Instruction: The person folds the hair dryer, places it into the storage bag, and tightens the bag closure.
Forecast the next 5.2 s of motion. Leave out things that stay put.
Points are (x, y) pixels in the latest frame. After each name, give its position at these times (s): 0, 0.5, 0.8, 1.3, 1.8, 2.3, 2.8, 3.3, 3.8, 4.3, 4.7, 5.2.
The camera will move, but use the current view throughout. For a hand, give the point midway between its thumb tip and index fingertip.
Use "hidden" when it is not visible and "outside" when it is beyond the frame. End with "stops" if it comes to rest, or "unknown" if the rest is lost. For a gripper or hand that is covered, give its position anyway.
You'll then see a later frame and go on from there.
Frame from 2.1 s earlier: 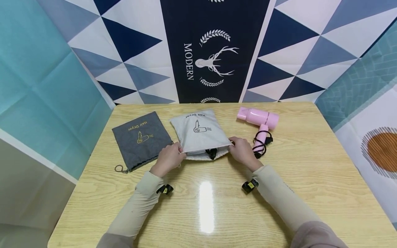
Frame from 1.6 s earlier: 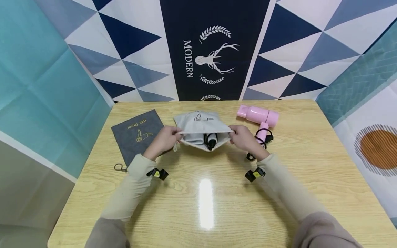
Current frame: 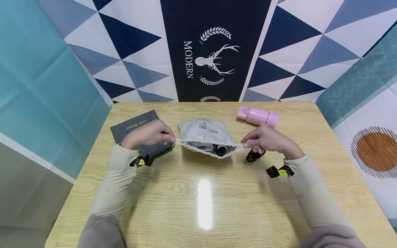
light gray drawstring bag with a hair dryer inside: (207, 136) (206, 138) (206, 137) (206, 133) (205, 128) (204, 129) (205, 134) (205, 133) (205, 132) (206, 135) (211, 143) (207, 133)
left hand: (179, 141) (177, 143) (174, 144) (167, 134) (154, 127) (150, 128) (157, 126) (152, 122) (155, 124) (161, 123) (172, 127) (168, 122)
right hand: (249, 145) (258, 159) (262, 150) (268, 139) (276, 132) (286, 130) (288, 128) (287, 125) (288, 128) (303, 136) (296, 152) (272, 149)

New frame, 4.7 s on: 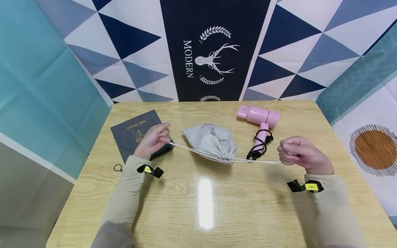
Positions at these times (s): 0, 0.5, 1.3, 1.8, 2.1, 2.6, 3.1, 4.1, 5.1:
light gray drawstring bag with a hair dryer inside: (212, 142) (207, 132) (207, 117) stops
left hand: (172, 126) (168, 122) (164, 108) (170, 116) (173, 118) (178, 120) (184, 123) (197, 130) (205, 141)
right hand: (296, 150) (272, 147) (260, 134) (262, 131) (262, 126) (261, 122) (255, 123) (240, 128) (229, 140)

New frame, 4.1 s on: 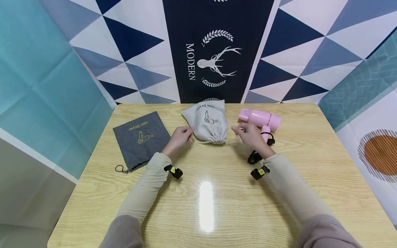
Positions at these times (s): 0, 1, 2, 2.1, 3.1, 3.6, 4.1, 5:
pink hair dryer with black cord: (265, 124) (265, 124) (265, 124) (265, 124) (265, 124) (265, 125) (263, 126) (251, 126)
left hand: (198, 132) (207, 143) (211, 139) (212, 138) (238, 137) (243, 137) (245, 136) (232, 116)
right hand: (241, 131) (230, 143) (229, 142) (234, 139) (270, 137) (269, 140) (268, 142) (260, 139)

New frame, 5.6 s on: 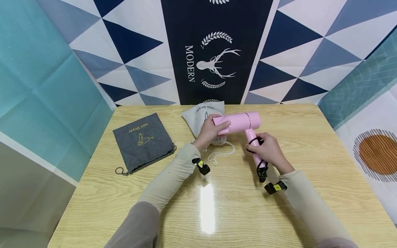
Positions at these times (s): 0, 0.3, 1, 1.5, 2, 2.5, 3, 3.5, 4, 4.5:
pink hair dryer with black cord: (246, 127) (242, 129) (233, 125) (230, 125) (226, 129) (222, 132) (215, 140) (210, 145) stops
left hand: (232, 119) (228, 120) (217, 120) (213, 122) (210, 129) (208, 131) (212, 130) (211, 130) (213, 133) (213, 133)
right hand: (257, 142) (254, 143) (251, 137) (245, 146) (246, 146) (244, 149) (240, 156) (237, 160) stops

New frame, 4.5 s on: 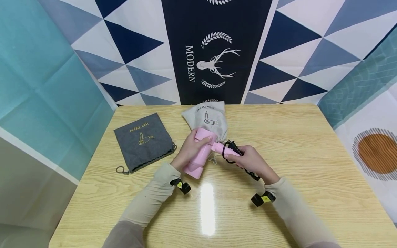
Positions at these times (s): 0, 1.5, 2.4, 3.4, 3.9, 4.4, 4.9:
right hand: (236, 159) (228, 150) (227, 151) (225, 149) (226, 145) stops

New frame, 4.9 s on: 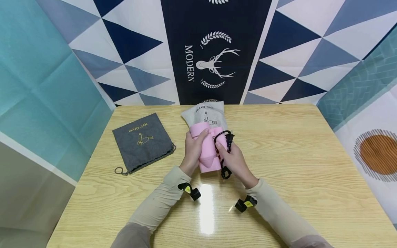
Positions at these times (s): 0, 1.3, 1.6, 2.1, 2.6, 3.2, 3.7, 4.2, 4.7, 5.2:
pink hair dryer with black cord: (210, 143) (210, 143) (211, 144) (212, 144) (214, 145) (217, 145) stops
left hand: (209, 128) (208, 130) (209, 131) (209, 132) (209, 133) (205, 136) (189, 141) (171, 150) (162, 158) (156, 157)
right hand: (225, 145) (225, 146) (227, 148) (228, 149) (230, 148) (234, 147) stops

